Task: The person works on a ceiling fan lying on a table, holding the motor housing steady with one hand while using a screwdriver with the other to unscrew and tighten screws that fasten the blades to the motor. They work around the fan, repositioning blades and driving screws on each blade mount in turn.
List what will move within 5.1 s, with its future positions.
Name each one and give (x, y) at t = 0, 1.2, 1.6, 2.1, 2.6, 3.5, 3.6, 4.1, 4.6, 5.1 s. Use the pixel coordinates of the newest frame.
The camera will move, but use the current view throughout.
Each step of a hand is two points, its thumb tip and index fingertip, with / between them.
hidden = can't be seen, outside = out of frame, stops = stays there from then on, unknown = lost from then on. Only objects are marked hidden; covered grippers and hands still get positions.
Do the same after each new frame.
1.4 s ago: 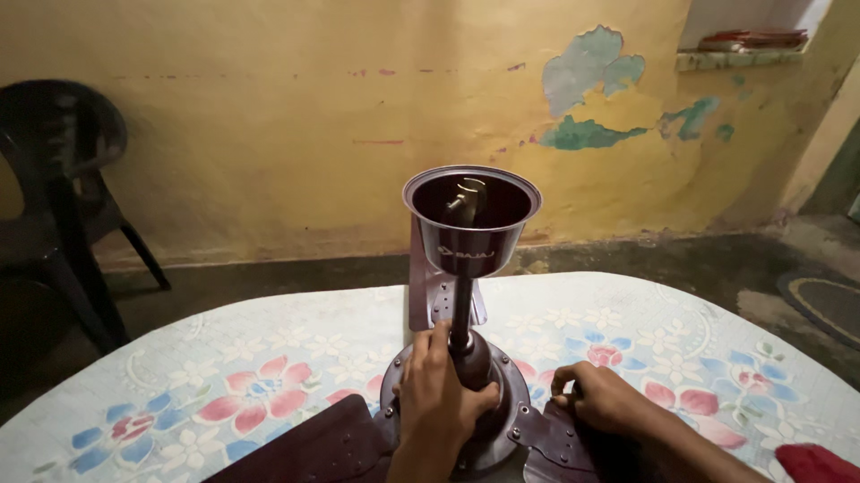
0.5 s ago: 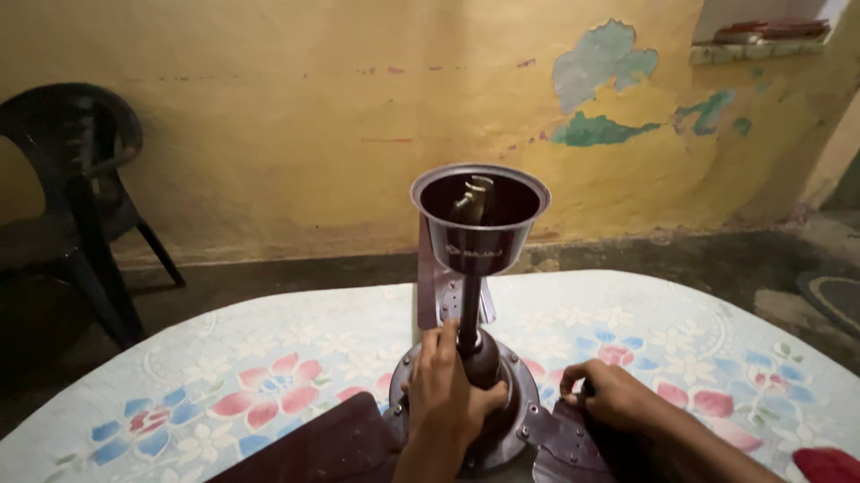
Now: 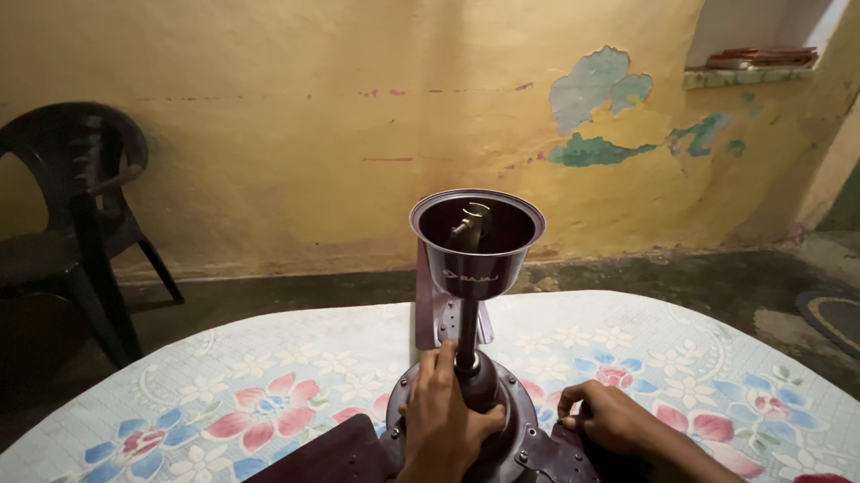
maroon ceiling fan: (473, 382) (481, 379) (483, 379) (485, 379) (478, 381) (487, 405) (491, 403) (492, 401) (490, 398) (475, 380)
left hand: (500, 411)/(459, 342) (507, 410)/(464, 339) (511, 413)/(465, 336) (513, 417)/(469, 338) (505, 409)/(457, 332) (494, 447)/(485, 351) (498, 449)/(483, 345) (498, 447)/(478, 339) (502, 437)/(485, 333) (518, 457)/(511, 442)
right hand: (567, 422)/(569, 421) (549, 425)/(550, 424) (553, 426)/(555, 421) (552, 427)/(555, 419) (558, 424)/(549, 416) outside/(547, 479) outside outside outside (537, 468)/(530, 466)

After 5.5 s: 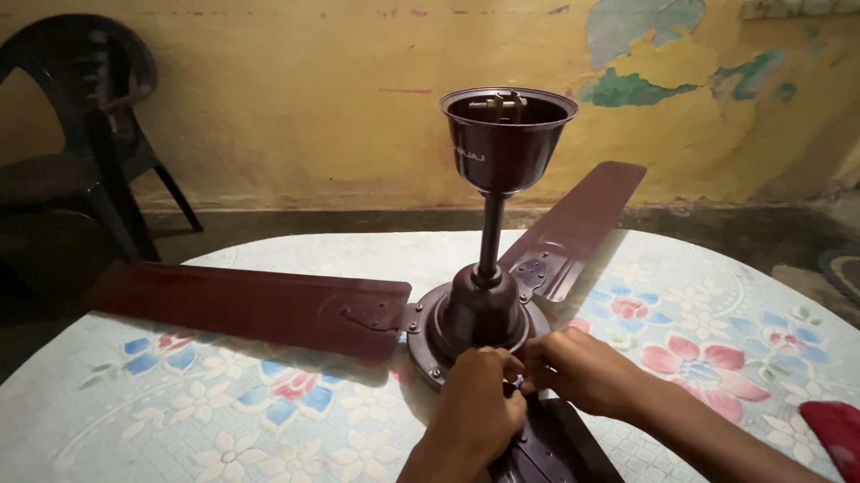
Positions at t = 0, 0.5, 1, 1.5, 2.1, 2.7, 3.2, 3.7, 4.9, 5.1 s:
black-handled screwdriver: hidden hidden (612, 354) (581, 322) (591, 322) (591, 316) (573, 323) (562, 318) (548, 319) (549, 319)
left hand: (519, 391)/(523, 378) (522, 387)/(519, 381) (530, 392)/(522, 386) (531, 389)/(522, 378) (519, 376)/(513, 372) (522, 378)/(520, 379) (521, 379)/(520, 375) (516, 379)/(518, 379) (534, 357)/(534, 348) (529, 359)/(535, 355)
right hand: (530, 382)/(531, 377) (533, 378)/(535, 373) (587, 329)/(594, 303) (595, 307)/(605, 272) (598, 306)/(615, 267) (596, 298)/(611, 259) (577, 306)/(593, 269) (551, 292)/(579, 260) (561, 302)/(545, 286) (542, 291)/(571, 283)

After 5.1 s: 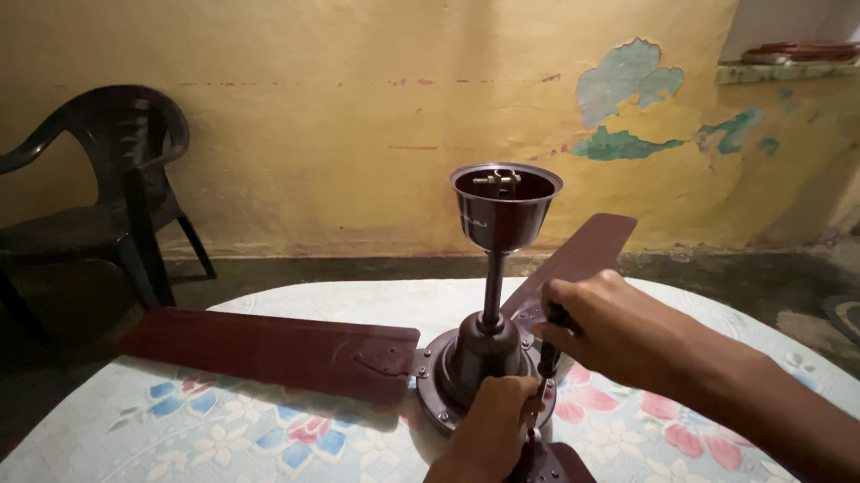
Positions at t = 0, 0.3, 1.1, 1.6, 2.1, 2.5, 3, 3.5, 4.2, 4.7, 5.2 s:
black-handled screwdriver: (548, 362) (540, 373) (540, 375) (545, 377) (560, 371) (565, 376) (565, 365) (553, 372) (543, 368) (554, 367) (634, 346)
left hand: (533, 403)/(538, 400) (531, 405)/(540, 403) (539, 405)/(539, 401) (538, 404)/(538, 401) (540, 401)/(539, 407) (543, 405)/(553, 401) (548, 394)/(547, 402) (538, 397)/(548, 393) (536, 397)/(541, 397) (538, 403)/(545, 399) (513, 429)/(526, 427)
right hand: (540, 335)/(568, 327) (528, 344)/(564, 338) (536, 350)/(555, 338) (539, 337)/(566, 325) (591, 352)/(586, 339) (557, 364)/(547, 333) (545, 326)/(594, 333) (538, 334)/(580, 335) (537, 338)/(574, 339) (538, 325)/(587, 333) (651, 295)/(680, 318)

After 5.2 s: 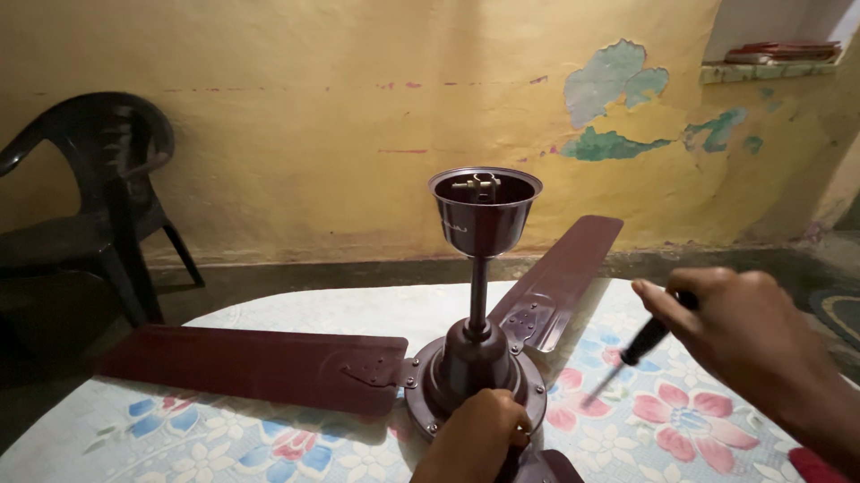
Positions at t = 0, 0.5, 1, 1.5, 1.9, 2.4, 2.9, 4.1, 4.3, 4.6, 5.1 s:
maroon ceiling fan: (474, 360) (474, 360) (475, 365) (482, 366) (484, 369) (488, 384) (486, 382) (484, 375) (484, 374) (484, 374) (478, 362)
black-handled screwdriver: (636, 350) (643, 439) (654, 458) stops
left hand: (511, 436)/(523, 432) (500, 391)/(499, 388) (410, 319)/(414, 317) (427, 332)/(428, 338) (429, 333)/(432, 340) (434, 352)/(439, 357) (430, 353)/(436, 355) (431, 350)/(434, 354) (431, 349)/(433, 351) (431, 349)/(432, 352) (419, 340)/(419, 337)
right hand: (647, 295)/(676, 318) (677, 400)/(701, 441) (600, 426)/(605, 454) (570, 446)/(576, 482) (570, 446)/(578, 476) outside (541, 482)/outside (537, 476)/outside (538, 478)/outside (533, 471)/outside (533, 452)/(544, 454)

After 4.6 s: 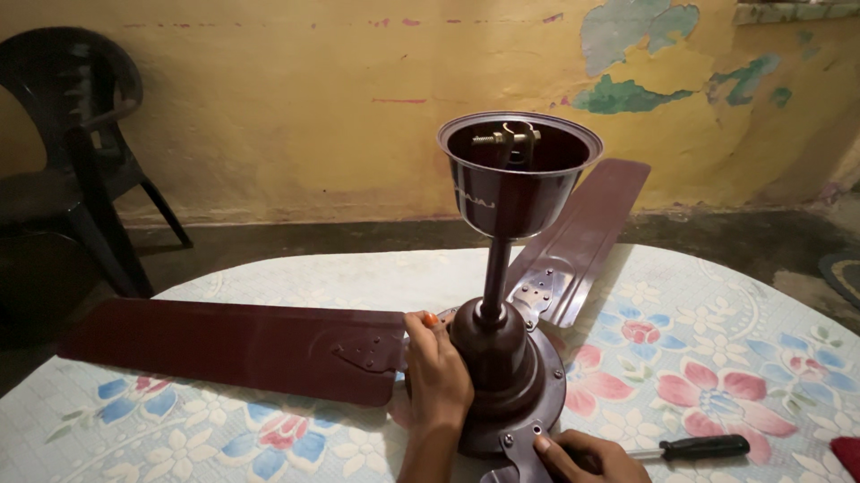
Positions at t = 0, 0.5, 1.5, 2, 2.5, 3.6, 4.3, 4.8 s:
black-handled screwdriver: (676, 449) (676, 449) (653, 433) (664, 423) (629, 355) (590, 356) (583, 359) (580, 366)
left hand: (432, 320)/(434, 322) (420, 311)/(421, 308) (513, 400)/(517, 405) (521, 403)/(515, 405) (519, 404)/(525, 363) (510, 406)/(531, 345) (535, 387)/(547, 386) (544, 388)/(551, 388)
right hand: (535, 440)/(545, 458) (540, 428)/(550, 427) (651, 450)/(635, 412) (689, 431)/(667, 404) (688, 353)/(629, 339) (593, 331)/(603, 320) (567, 320)/(592, 313) (565, 319)/(586, 307)

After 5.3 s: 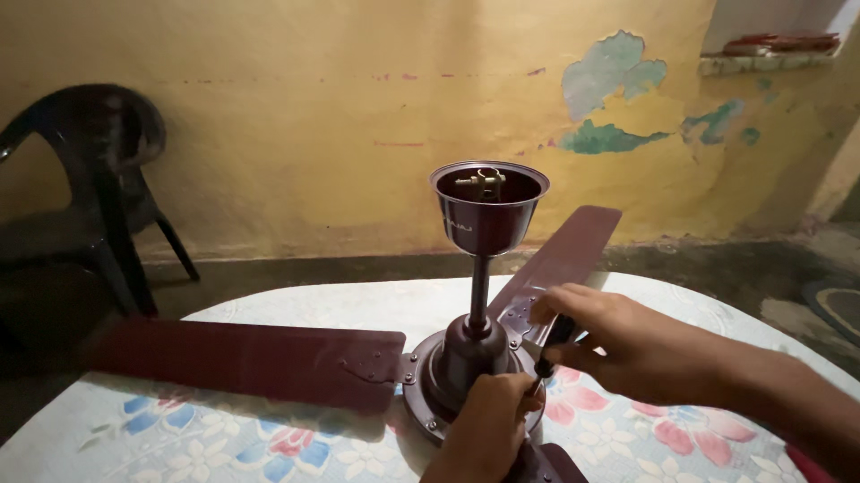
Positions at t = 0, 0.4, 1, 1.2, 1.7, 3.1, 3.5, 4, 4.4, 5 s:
left hand: (525, 409)/(536, 399) (535, 393)/(539, 399) (517, 411)/(540, 401) (519, 413)/(543, 398) (527, 398)/(539, 391) (529, 386)/(533, 381) (536, 381)/(542, 378) (520, 377)/(535, 369) (540, 373)/(538, 371) (536, 383)/(541, 383)
right hand: (544, 341)/(538, 321) (574, 335)/(553, 326) (548, 335)/(539, 318) (561, 323)/(570, 316) (541, 329)/(552, 310) (525, 320)/(542, 312) (543, 314)/(543, 316) (531, 320)/(508, 313) (530, 301)/(566, 316) (571, 316)/(582, 326)

